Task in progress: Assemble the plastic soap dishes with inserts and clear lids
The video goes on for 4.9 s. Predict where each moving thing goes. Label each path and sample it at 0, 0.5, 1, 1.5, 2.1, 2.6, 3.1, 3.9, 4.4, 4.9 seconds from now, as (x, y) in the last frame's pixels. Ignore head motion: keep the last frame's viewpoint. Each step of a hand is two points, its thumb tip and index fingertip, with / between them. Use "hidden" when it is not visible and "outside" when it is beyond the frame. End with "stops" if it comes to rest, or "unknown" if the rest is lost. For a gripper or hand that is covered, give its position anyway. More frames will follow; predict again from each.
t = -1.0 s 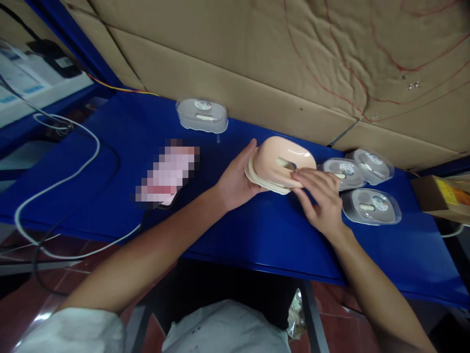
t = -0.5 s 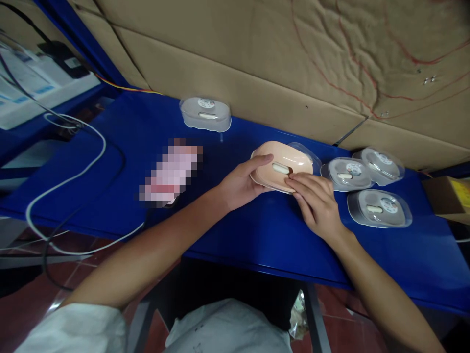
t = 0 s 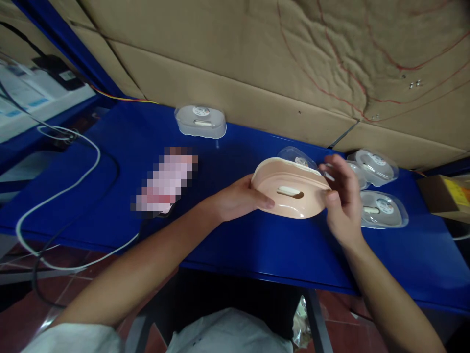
peach soap dish insert: (290, 189) (271, 162) (249, 149) (251, 150) (276, 181) (274, 182) (275, 181) (275, 187) (276, 189) (267, 173)
cream soap dish base: (261, 183) (254, 174) (247, 167) (249, 169) hidden hidden hidden hidden hidden hidden
clear lid with sticker: (297, 159) (310, 170) (288, 176) (291, 175) (282, 179) (281, 181) (284, 186) (278, 179) (278, 181) (269, 166)
gray soap dish insert: (355, 176) (355, 176) (355, 176) (355, 176) (355, 176) (355, 176) (355, 176) (355, 176) (355, 176) (342, 177)
clear lid with sticker: (357, 172) (357, 172) (357, 172) (357, 172) (357, 172) (357, 172) (357, 172) (357, 172) (357, 172) (344, 172)
left hand: (277, 204)/(286, 184) (259, 158)/(267, 147) (234, 135)/(240, 131) (227, 129)/(242, 131) (262, 149)/(286, 165) (259, 148)/(279, 161) (287, 186)/(281, 157) (266, 155)/(276, 171) (265, 155)/(274, 172) unknown
right hand: (324, 194)/(330, 159) (309, 185)/(311, 162) (285, 196)/(295, 170) (287, 192)/(298, 168) (281, 205)/(293, 171) (280, 207)/(291, 174) (285, 206)/(296, 174) (282, 213)/(287, 183) (281, 215)/(292, 178) (312, 189)/(317, 165)

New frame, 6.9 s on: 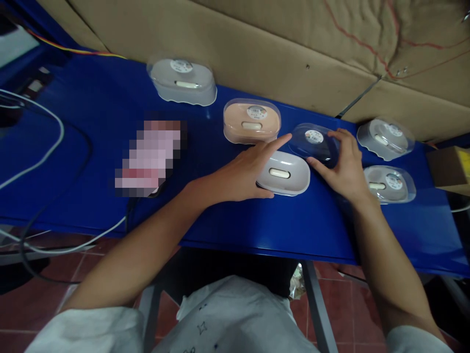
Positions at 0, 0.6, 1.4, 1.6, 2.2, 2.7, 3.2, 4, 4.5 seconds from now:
gray soap dish insert: (282, 174) (282, 172) (308, 147) (315, 141) (315, 141) (314, 146) (290, 151) (276, 162) (276, 159)
cream soap dish base: (283, 193) (283, 189) (283, 183) (285, 165) (294, 171) (266, 125) (265, 162) hidden hidden
clear lid with sticker: (314, 142) (317, 121) (317, 121) (317, 121) (317, 121) (317, 121) (317, 121) (317, 121) (319, 137)
left hand: (280, 201)/(292, 144) (285, 195)/(302, 138) (270, 201)/(300, 151) (278, 186)/(301, 139) (291, 155)/(298, 159) (247, 96)/(257, 100) (267, 119)/(283, 136) (283, 145)/(285, 147) (272, 129)/(278, 139)
right hand: (309, 159)/(325, 131) (280, 197)/(276, 175) (303, 167)/(307, 142) (305, 171)/(301, 144) (326, 160)/(313, 144) (307, 165)/(304, 146) (293, 182)/(283, 160) (308, 167)/(310, 135) (303, 161)/(323, 127)

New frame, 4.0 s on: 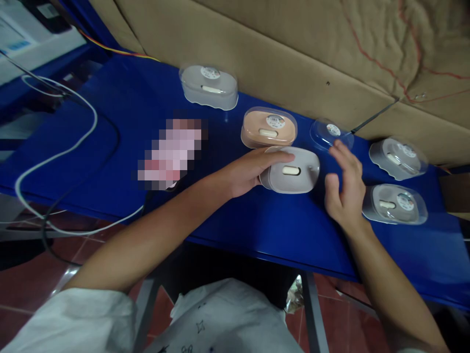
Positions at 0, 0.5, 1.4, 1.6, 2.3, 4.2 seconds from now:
clear lid with sticker: (331, 134) (332, 150) (305, 162) (295, 164) (306, 163) (300, 164)
left hand: (301, 155)/(301, 157) (291, 139)/(294, 149) (282, 126)/(293, 143) (282, 125)/(297, 144) (284, 126)/(296, 145) (305, 164)/(303, 151)
right hand: (321, 179)/(327, 148) (314, 172)/(337, 141) (306, 193)/(328, 150) (293, 198)/(312, 158) (303, 197)/(320, 153) unknown

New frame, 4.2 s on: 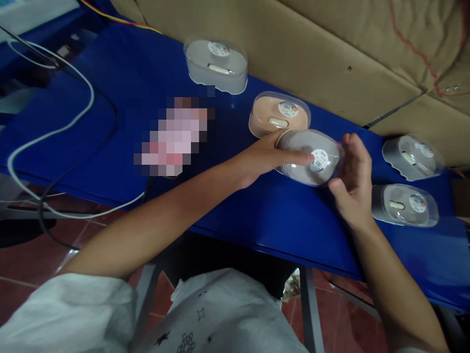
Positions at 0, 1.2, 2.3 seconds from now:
peach soap dish insert: (278, 118) (288, 120) (319, 200)
clear lid with sticker: (283, 111) (291, 112) (323, 195)
gray soap dish insert: (307, 159) (322, 154) (326, 158)
clear lid with sticker: (313, 157) (327, 148) (331, 153)
left hand: (321, 157)/(317, 144) (289, 135)/(288, 99) (305, 223)/(321, 166)

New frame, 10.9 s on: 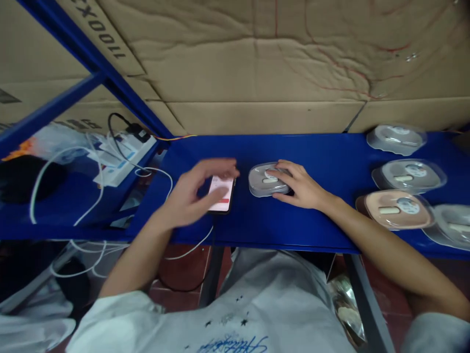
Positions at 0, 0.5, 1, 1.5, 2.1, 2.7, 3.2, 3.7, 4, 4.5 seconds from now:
gray soap dish insert: (269, 180) (268, 181) (268, 179) (268, 179) (271, 179) (272, 183) (272, 183) (266, 185) (270, 181) (309, 156)
cream soap dish base: hidden hidden hidden hidden hidden (273, 198) (273, 198) (265, 197) (260, 197) (271, 188)
clear lid with sticker: (269, 176) (266, 176) (266, 174) (266, 175) (270, 175) (279, 161) (272, 159) (276, 158) stops
left hand: (226, 193)/(238, 169) (228, 159)/(232, 160) (231, 163)/(234, 163) (240, 183)/(235, 162) (243, 181)/(238, 163) (240, 158)/(243, 158) (252, 179)/(252, 156) (261, 198)/(266, 166) (263, 202)/(267, 162) (257, 203)/(267, 184)
right hand: (273, 196)/(266, 174) (275, 194)/(266, 170) (274, 195)/(266, 169) (274, 195)/(266, 169) (276, 194)/(268, 169) (285, 174)/(286, 151) (282, 188)/(274, 174) (271, 202)/(261, 189) (273, 199)/(269, 185) (306, 170)/(312, 162)

